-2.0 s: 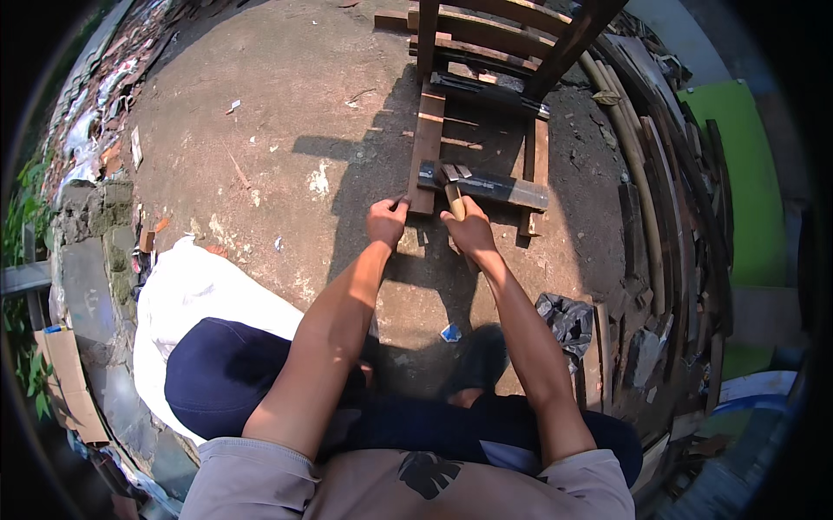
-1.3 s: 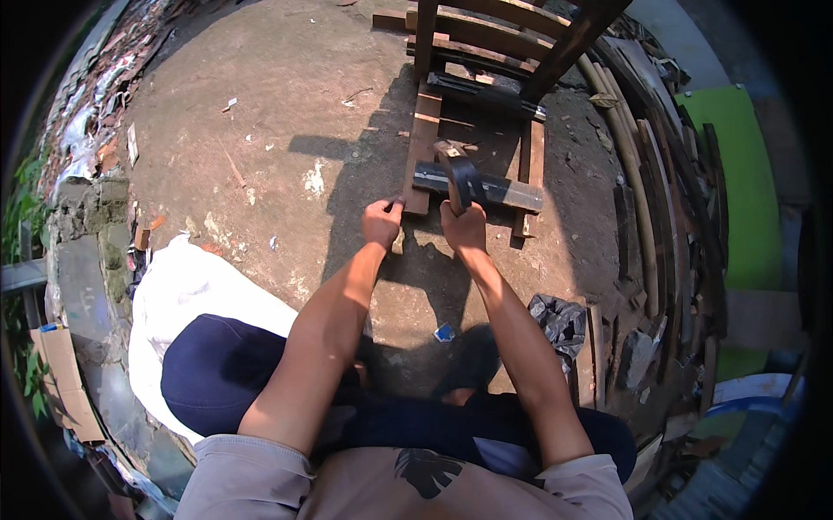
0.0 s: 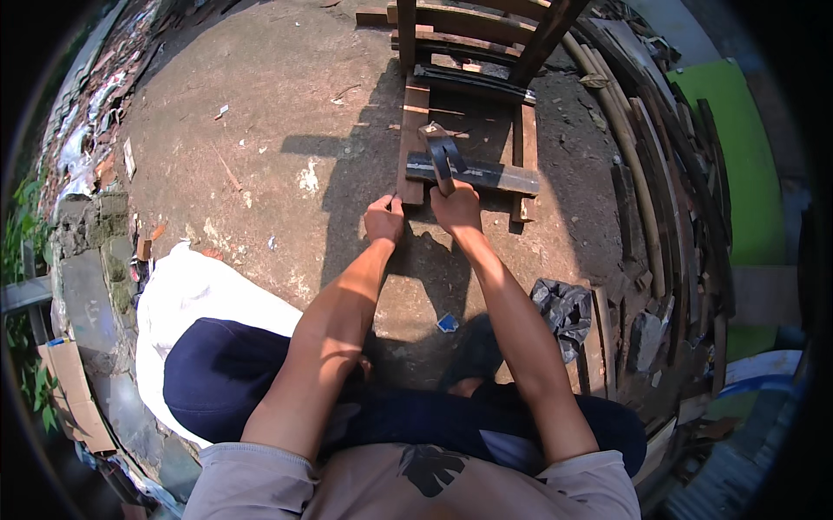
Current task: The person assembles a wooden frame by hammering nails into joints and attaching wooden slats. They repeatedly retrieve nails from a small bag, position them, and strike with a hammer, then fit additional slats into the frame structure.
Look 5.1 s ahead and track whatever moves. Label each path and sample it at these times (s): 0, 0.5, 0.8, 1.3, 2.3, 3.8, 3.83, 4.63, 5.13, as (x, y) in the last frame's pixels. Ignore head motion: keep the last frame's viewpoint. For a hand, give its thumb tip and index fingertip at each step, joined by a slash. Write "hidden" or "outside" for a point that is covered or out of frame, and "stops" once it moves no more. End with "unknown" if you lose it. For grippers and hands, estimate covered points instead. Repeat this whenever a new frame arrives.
claw hammer with wooden handle: (442, 162) (429, 161) (437, 182) (479, 267) (477, 291) (480, 317) (480, 316) (483, 314) (481, 304)
small black plastic bag of nails: (562, 313) (562, 313) (562, 313) (562, 313) (562, 313) (546, 317) stops
left hand: (397, 196)/(393, 197) (394, 192)/(390, 194) (403, 205)/(388, 198) (468, 186)/(464, 146) (490, 197)/(477, 161) (540, 308)/(550, 298) (539, 308)/(550, 298) (545, 302)/(545, 297) (547, 302)/(546, 297)
right hand: (433, 185)/(440, 183) (435, 193)/(440, 191) (439, 212)/(446, 206) (477, 288)/(484, 286) (478, 309)/(486, 304) (472, 324)/(481, 321) (473, 323)/(481, 320) (477, 322)/(485, 314) (478, 321)/(486, 312)

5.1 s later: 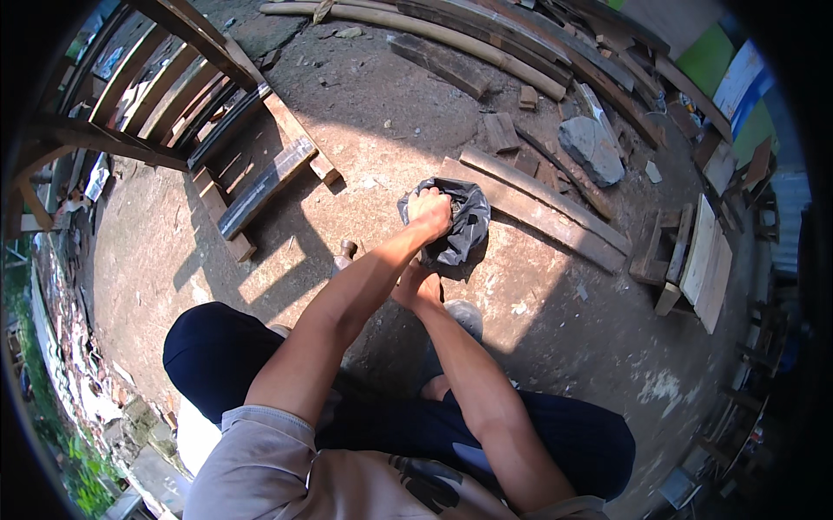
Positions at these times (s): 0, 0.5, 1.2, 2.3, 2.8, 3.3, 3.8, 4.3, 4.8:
small black plastic bag of nails: (450, 224) (451, 226) (454, 225) (440, 217) (432, 219) (433, 217) (433, 215) (424, 220) (424, 220)
small metal nail: hidden hidden hidden hidden hidden hidden hidden (406, 181) (357, 177)
left hand: (444, 211)/(444, 207) (453, 192)/(458, 196) (450, 201)/(446, 208) (408, 190)/(401, 189) (428, 215)/(423, 207) (421, 217)/(415, 214) (427, 215)/(419, 210) (405, 186)/(407, 173) (356, 183)/(354, 173)
right hand: (394, 283)/(401, 269) (395, 289)/(405, 273) (392, 284)/(406, 266) (424, 218)/(430, 201) (449, 205)/(447, 197) (439, 202)/(443, 199) (443, 200)/(447, 202) (413, 180)/(428, 179) (359, 168)/(372, 167)

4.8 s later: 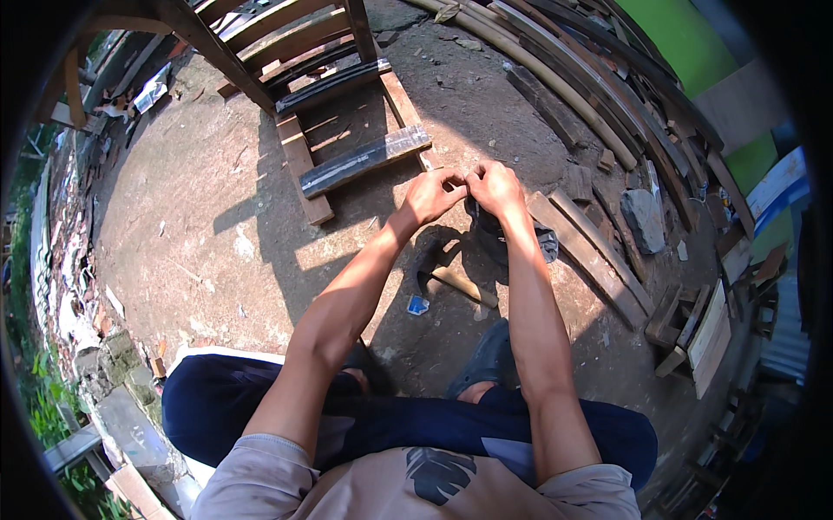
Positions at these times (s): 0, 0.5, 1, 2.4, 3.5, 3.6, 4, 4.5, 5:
claw hammer with wooden handle: (450, 277) (450, 277) (443, 272) (443, 274) (451, 127) (449, 129) (442, 128) (445, 128) (459, 122)
small metal nail: (466, 182) (465, 170) (414, 138) (422, 133) stops
left hand: (468, 188)/(464, 178) (458, 168)/(466, 177) (420, 144)/(416, 145) (421, 137)/(416, 132) (428, 139)/(424, 134) (427, 140)/(425, 135) (426, 141)/(425, 136) (426, 143)/(425, 136) (385, 133)/(381, 129)
right hand: (472, 175)/(480, 178) (471, 159)/(472, 163) (444, 255)/(452, 250) (429, 282)/(443, 265) (441, 130)/(456, 127) (439, 132)/(453, 129) (435, 130)/(449, 123) (434, 132)/(450, 129) (446, 122)/(463, 127)

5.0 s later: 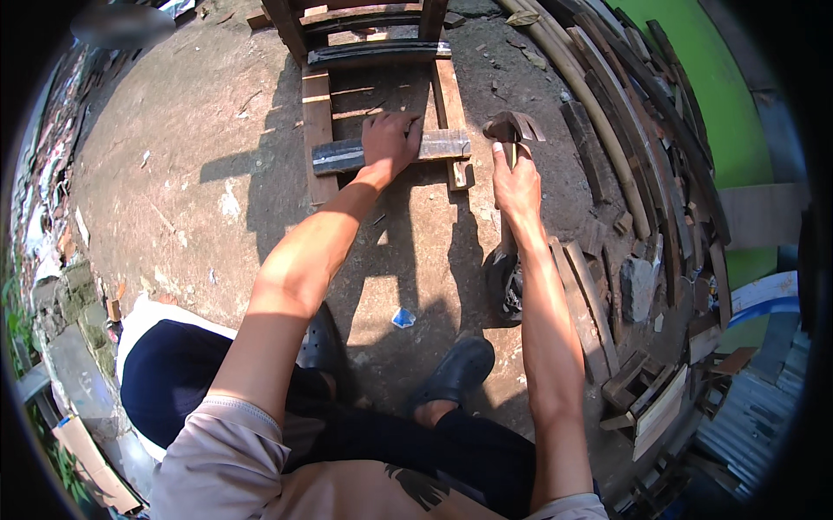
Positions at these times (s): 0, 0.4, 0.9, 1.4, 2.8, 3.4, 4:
claw hammer with wooden handle: (512, 149) (494, 155) (492, 154) (494, 153) (498, 130) (502, 166) (517, 142)
left hand: (420, 126)/(417, 119) (407, 130)/(389, 143) (407, 130)/(389, 142) (411, 131)/(392, 142) (406, 130)/(387, 139) (412, 130)/(392, 142) (403, 129)/(382, 141)
right hand: (497, 142)/(508, 151) (489, 150)/(498, 153) (483, 149)/(500, 137) (482, 153)/(500, 151) (487, 124)/(493, 132) (489, 153)/(500, 152) (497, 132)/(503, 147)

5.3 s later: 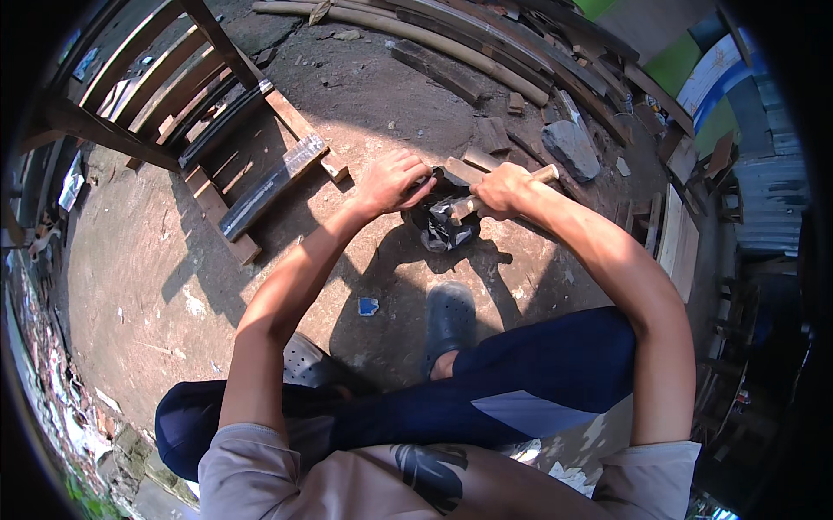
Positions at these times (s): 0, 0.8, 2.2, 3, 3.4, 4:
claw hammer with wooden handle: (484, 195) (466, 217) (458, 216) (455, 221) stops
small black plastic bag of nails: (445, 217) (447, 213) (442, 214) (428, 214) stops
small metal nail: hidden hidden (439, 181) (301, 134) stops
left hand: (425, 181)/(421, 171) (419, 196)/(420, 193) (432, 182)/(437, 175) (307, 133)/(305, 132) stops
right hand: (484, 210)/(490, 198) (467, 227)/(472, 218) (466, 225)/(469, 219) (456, 234)/(464, 222) stops

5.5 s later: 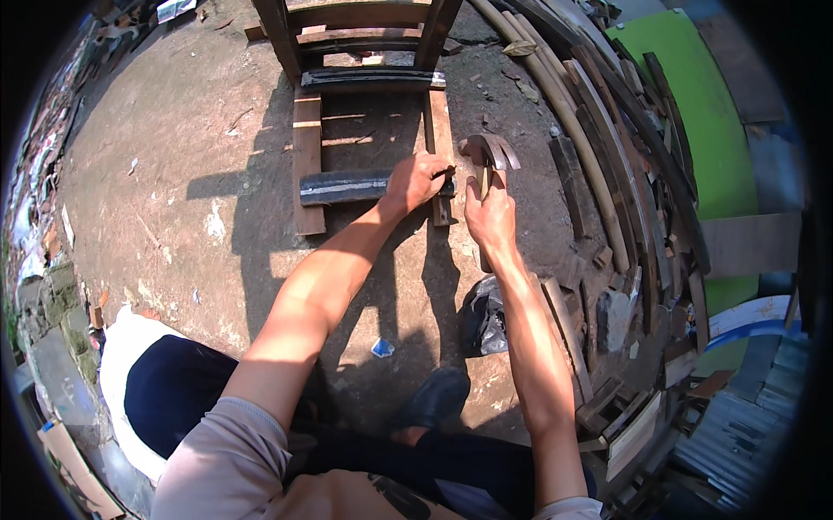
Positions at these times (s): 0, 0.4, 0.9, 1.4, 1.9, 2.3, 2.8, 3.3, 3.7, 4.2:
claw hammer with wooden handle: (488, 177) (511, 157) (501, 164) (503, 169) (465, 180) (530, 175) (485, 193) (505, 164) (513, 165) (532, 160)
left hand: (443, 177)/(446, 169) (422, 151)/(421, 140) (398, 156)/(377, 171) (395, 154)/(373, 170) (400, 156)/(379, 171) (400, 154)/(378, 169) (396, 154)/(374, 169) stops
right hand: (470, 186)/(484, 174) (490, 158)/(507, 149) (486, 165)/(498, 166) (486, 173)/(503, 165) (456, 190)/(474, 172) (516, 159)/(515, 167) (473, 181)/(475, 185) (488, 160)/(491, 170) (495, 165)/(500, 172) (501, 164)/(505, 171)

